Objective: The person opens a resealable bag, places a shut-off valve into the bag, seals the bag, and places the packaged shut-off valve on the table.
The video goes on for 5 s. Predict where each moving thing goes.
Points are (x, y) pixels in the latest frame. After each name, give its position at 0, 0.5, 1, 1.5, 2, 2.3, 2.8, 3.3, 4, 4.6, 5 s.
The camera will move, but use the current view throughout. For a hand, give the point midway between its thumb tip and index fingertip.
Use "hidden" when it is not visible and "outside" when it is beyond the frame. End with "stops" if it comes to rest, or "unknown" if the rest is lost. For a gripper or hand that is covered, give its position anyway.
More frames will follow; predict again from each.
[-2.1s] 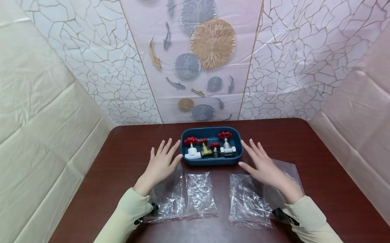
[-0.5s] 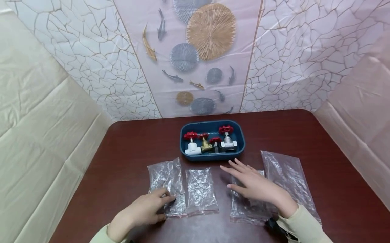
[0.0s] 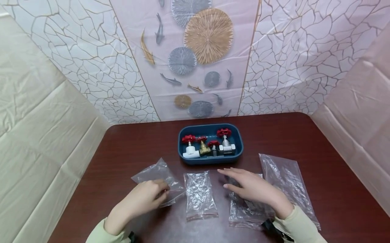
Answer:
clear resealable plastic bag: (158, 180) (183, 173) (190, 173) (184, 170) (190, 179) (191, 179) (189, 184) (178, 180) (176, 173) stops
left hand: (172, 193) (188, 178) (202, 176) (201, 183) (199, 175) (197, 181) (192, 172) (175, 163) (170, 156) (171, 162) (174, 165)
right hand: (224, 177) (209, 178) (205, 183) (206, 184) (205, 188) (205, 190) (200, 197) (200, 194) (194, 191) (223, 144) (222, 149)

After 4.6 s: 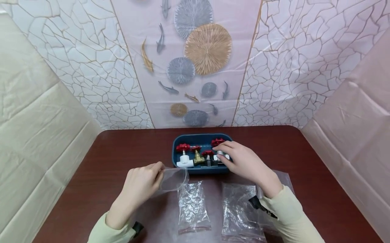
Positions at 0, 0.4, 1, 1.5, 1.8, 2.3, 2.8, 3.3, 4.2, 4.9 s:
silver shut-off valve with red handwheel: (219, 150) (219, 150) (219, 150) (219, 150) (219, 150) (217, 153) (216, 157) (216, 150) (217, 147) (220, 144)
left hand: (166, 170) (169, 173) (171, 176) stops
right hand: (218, 154) (217, 158) (218, 157) (219, 157) (218, 158) (221, 157) (222, 160) (219, 149) (220, 144) (225, 141)

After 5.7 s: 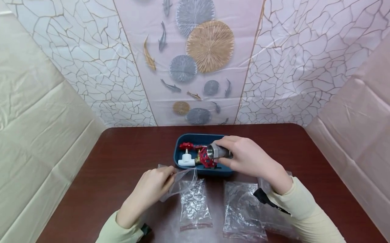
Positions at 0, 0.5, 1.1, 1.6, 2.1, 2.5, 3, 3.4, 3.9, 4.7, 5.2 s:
clear resealable plastic bag: (179, 182) (178, 185) (176, 187) (176, 187) (174, 185) (174, 185) (173, 189) (172, 190) (172, 192) (174, 192) (176, 189)
silver shut-off valve with red handwheel: (212, 154) (195, 170) (188, 177) (184, 183) (178, 178) (178, 181) (176, 186) (174, 188) (173, 188) (175, 188) (176, 187)
left hand: (180, 174) (181, 173) (181, 171) (183, 170) (180, 167) (182, 168) (182, 170) (182, 174) (182, 174) (178, 175) (172, 187)
right hand: (219, 153) (202, 167) (195, 176) (191, 181) (184, 176) (184, 178) (179, 182) (179, 185) (178, 186) (180, 181) (192, 178)

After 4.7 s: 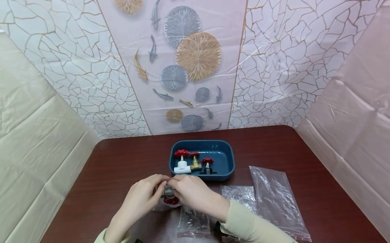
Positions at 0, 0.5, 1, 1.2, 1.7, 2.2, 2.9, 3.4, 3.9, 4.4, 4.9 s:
clear resealable plastic bag: (169, 198) (171, 195) (169, 194) (169, 194) (170, 193) (167, 192) (165, 186) stops
silver shut-off valve with red handwheel: (170, 194) (171, 193) (170, 192) (170, 192) (170, 191) (169, 190) (164, 185) stops
left hand: (172, 181) (167, 193) (159, 199) (158, 198) (160, 198) (157, 194) (149, 183) (148, 185) (148, 187) (145, 185) (146, 182)
right hand: (174, 187) (186, 183) (188, 182) (189, 182) (187, 181) (188, 180) (185, 171) (185, 175) (184, 182) (186, 183) (186, 180)

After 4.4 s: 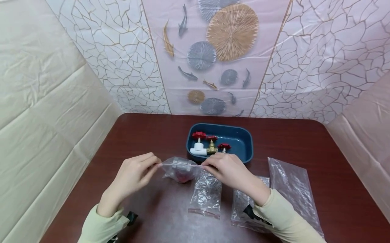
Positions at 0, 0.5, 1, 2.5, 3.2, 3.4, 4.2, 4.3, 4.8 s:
clear resealable plastic bag: (181, 169) (182, 169) (182, 169) (182, 170) (182, 170) (182, 170) (182, 171) (182, 171) (171, 175)
right hand: (206, 168) (206, 165) (207, 166) (209, 164) (207, 165) (207, 165) (203, 164) (196, 163) (174, 168)

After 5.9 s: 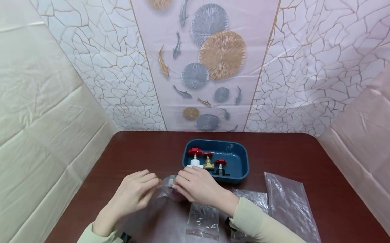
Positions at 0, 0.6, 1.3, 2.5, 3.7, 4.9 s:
right hand: (179, 184) (193, 183) (179, 181) (179, 187) (195, 186) (200, 188)

